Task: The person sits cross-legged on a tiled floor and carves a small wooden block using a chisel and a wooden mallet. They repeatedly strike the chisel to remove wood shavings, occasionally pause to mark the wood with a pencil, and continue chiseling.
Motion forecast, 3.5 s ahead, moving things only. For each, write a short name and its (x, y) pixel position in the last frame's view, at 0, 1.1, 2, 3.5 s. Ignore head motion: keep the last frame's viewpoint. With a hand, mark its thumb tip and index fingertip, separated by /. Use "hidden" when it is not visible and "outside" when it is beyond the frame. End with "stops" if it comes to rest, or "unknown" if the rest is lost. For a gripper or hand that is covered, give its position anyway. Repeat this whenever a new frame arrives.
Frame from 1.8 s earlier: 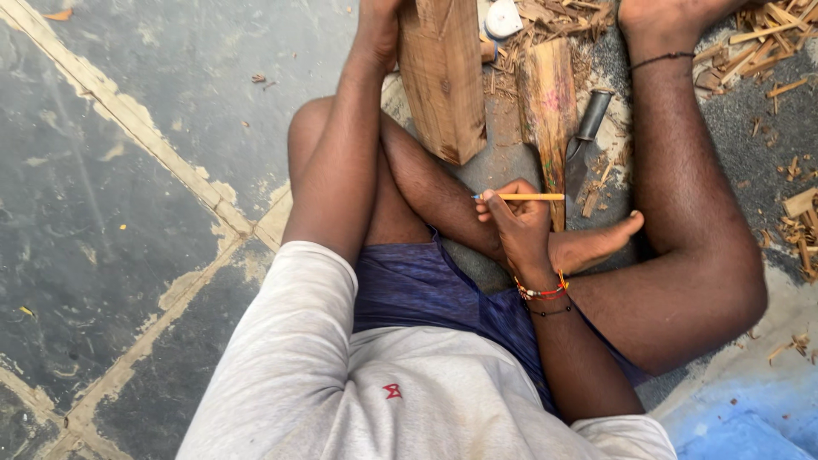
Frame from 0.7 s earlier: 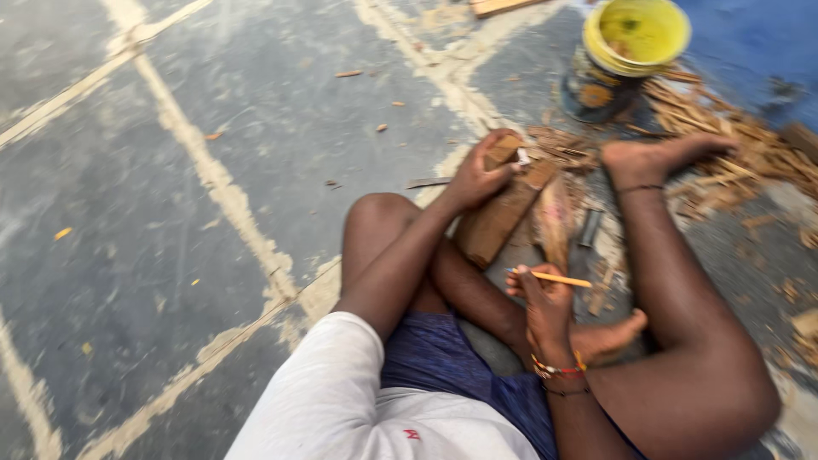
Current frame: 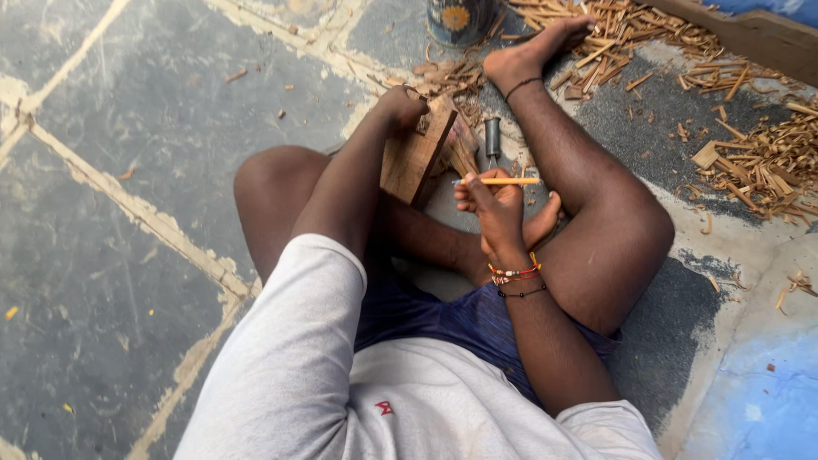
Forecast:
notched wooden block: (417, 151) (395, 183) (398, 167) (381, 148)
yellow pencil: (498, 181) (507, 192) (507, 150) hidden
wide chisel with dark metal handle: (493, 144) (493, 144) (493, 144) (483, 100)
left hand: (421, 118)/(418, 107) (381, 169)/(375, 164) (403, 154)/(384, 152) (406, 96)/(397, 87)
right hand: (471, 176)/(474, 184) (480, 185)/(482, 192) (493, 174)/(497, 177) (488, 124)/(493, 106)

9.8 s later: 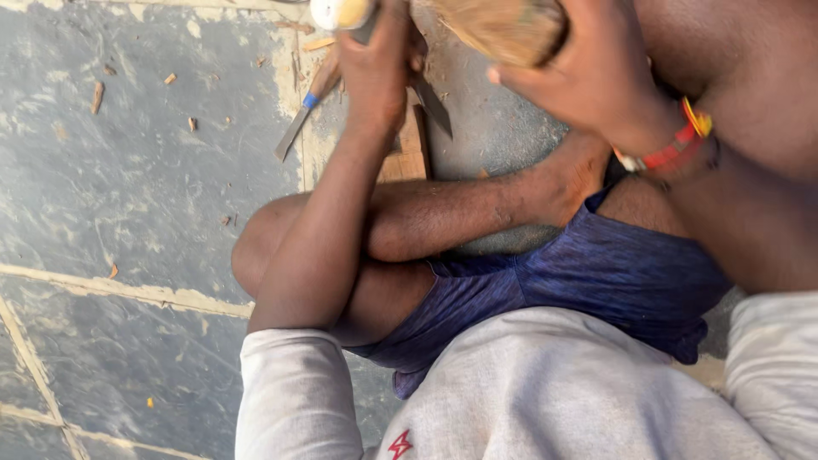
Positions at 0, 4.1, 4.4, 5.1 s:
wooden mallet: (509, 28) hidden hidden outside
wide chisel with dark metal handle: (390, 54) (400, 63) (405, 40) (427, 46)
left hand: (401, 5)/(401, 27) (442, 42)/(434, 36) (447, 43)/(431, 27) (468, 44)/(448, 56)

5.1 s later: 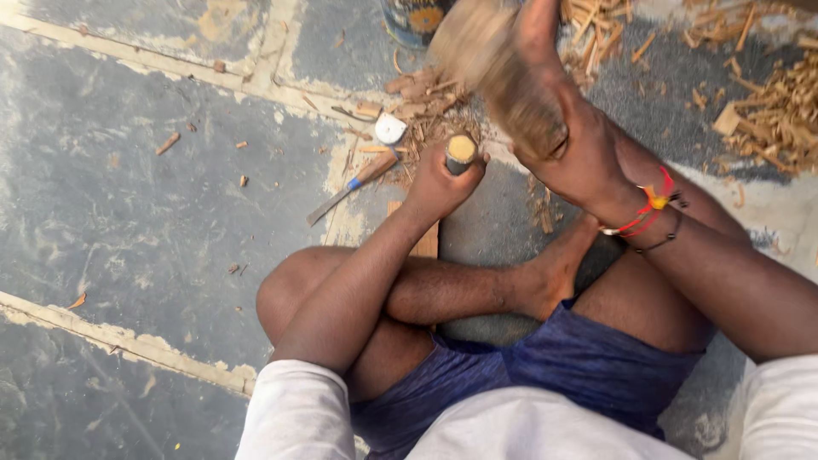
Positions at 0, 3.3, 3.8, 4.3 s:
wooden mallet: (509, 83) (522, 164) (512, 176) (461, 169)
wide chisel with dark metal handle: (459, 156) (399, 168) (421, 150) hidden
left hand: (486, 159)/(471, 165) (409, 137)/(405, 144) (452, 148)/(445, 152) (441, 164)/(431, 162)
right hand: (518, 150)/(535, 85) (508, 195)/(523, 165) (491, 198)/(519, 163) (520, 186)/(526, 164)

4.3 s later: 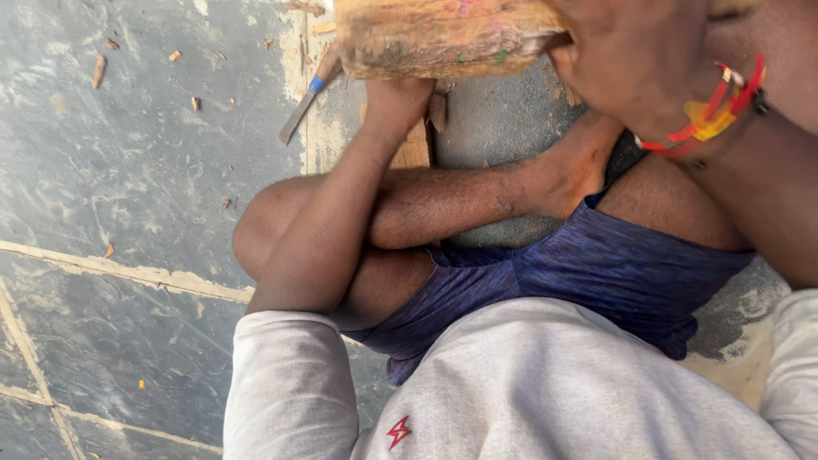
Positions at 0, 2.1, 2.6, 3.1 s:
wooden mallet: (467, 36) hidden hidden (554, 95)
wide chisel with dark metal handle: hidden hidden (402, 45) (395, 62)
left hand: (438, 30)/(424, 27) (476, 47)/(468, 37) (446, 40)/(440, 44) (450, 37)/(430, 63)

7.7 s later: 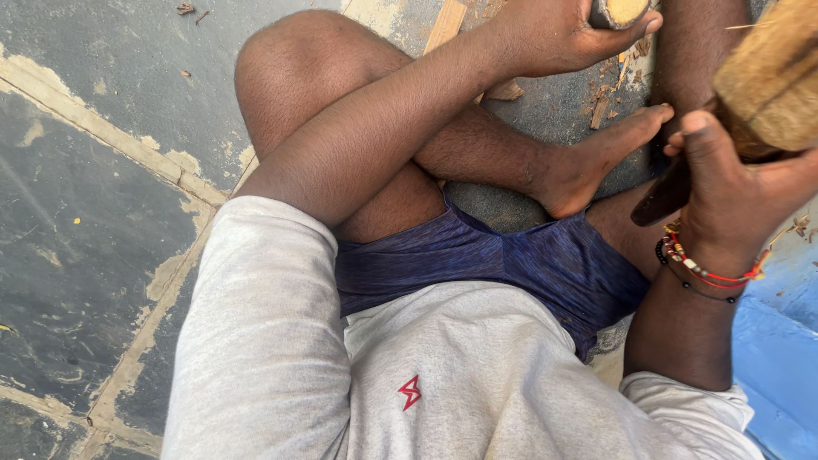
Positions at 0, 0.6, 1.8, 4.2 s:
wooden mallet: (760, 102) (732, 188) (736, 145) (597, 101)
left hand: (650, 28)/(630, 7) (649, 26)/(631, 6) (645, 41)/(634, 11) (666, 16)/(640, 3)
right hand: (702, 110)/(757, 96) (772, 144)/(763, 145) (776, 109)/(789, 97) (569, 122)/(567, 124)

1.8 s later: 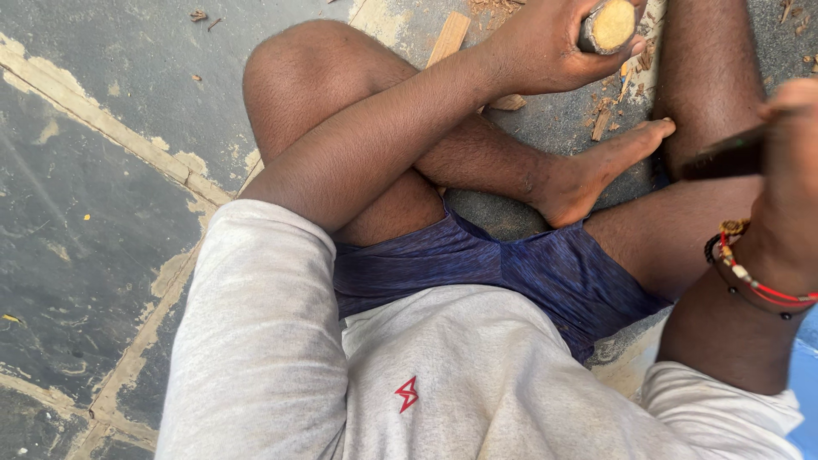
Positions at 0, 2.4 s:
wooden mallet: (731, 153) (596, 111)
left hand: (640, 53)/(629, 25) (660, 30)/(635, 18)
right hand: (770, 119)/(781, 107) (568, 131)/(566, 133)

